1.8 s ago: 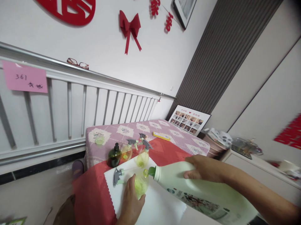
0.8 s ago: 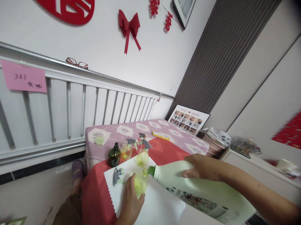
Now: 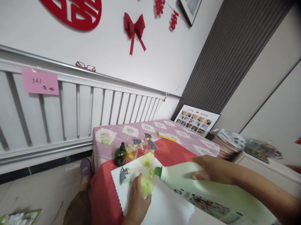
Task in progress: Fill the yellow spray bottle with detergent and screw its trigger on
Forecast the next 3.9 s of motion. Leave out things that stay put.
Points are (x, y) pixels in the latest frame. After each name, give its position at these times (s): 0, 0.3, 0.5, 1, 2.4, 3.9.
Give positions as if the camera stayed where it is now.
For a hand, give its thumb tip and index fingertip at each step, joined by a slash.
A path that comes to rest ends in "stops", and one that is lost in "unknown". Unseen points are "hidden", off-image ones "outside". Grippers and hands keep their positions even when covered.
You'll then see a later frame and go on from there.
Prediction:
pale green detergent jug: (213, 194) (212, 193) (212, 193) (212, 194) (213, 195) (199, 185)
right hand: (192, 175)/(197, 174) (192, 174)/(196, 173) (192, 175)/(196, 173) (191, 174)/(196, 173) (191, 175)/(197, 174) (197, 170)/(196, 170)

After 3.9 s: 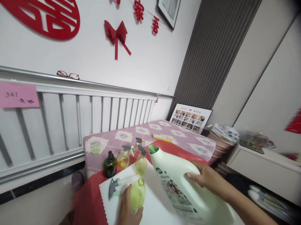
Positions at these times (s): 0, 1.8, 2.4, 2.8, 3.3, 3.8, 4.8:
pale green detergent jug: (187, 191) (170, 175) stops
ribbed yellow spray bottle: (138, 196) hidden (134, 209) (133, 213) stops
grey and green spray trigger: (113, 188) (114, 184) (178, 171) (172, 181) (143, 191) stops
right hand: (184, 173)/(185, 172) (123, 179)/(116, 179) (167, 173)/(170, 173) (157, 176)/(159, 170) (136, 190)/(136, 183) (135, 198)/(133, 186) (136, 195)/(131, 188)

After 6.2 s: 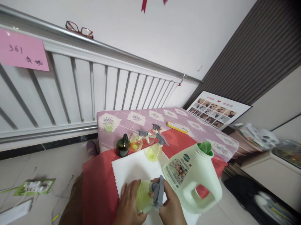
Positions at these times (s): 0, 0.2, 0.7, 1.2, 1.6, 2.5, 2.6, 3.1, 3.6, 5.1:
ribbed yellow spray bottle: (144, 196) (143, 195) (142, 196) (142, 198) (145, 198) (149, 199) (149, 199) (150, 198) (151, 200) (150, 201)
grey and green spray trigger: (159, 192) (157, 191) (153, 194) (153, 196) (155, 194) (161, 192) (163, 195) (162, 193) (162, 195) (157, 188)
left hand: (138, 208)/(138, 182) (137, 213)/(137, 181) (145, 198)/(142, 182) (145, 201)/(144, 184) (147, 200)/(147, 184) (154, 197)/(152, 183) (154, 196)/(152, 182) (154, 197)/(152, 182) (153, 198)/(152, 183) (152, 199)/(151, 185)
right hand: (151, 191)/(151, 183) (151, 191)/(152, 184) (151, 194)/(153, 186) (151, 197)/(152, 183) (153, 196)/(151, 183) (156, 197)/(153, 182) (155, 197)/(153, 181) (156, 197)/(151, 185) (156, 198)/(151, 184) (151, 192)/(155, 189)

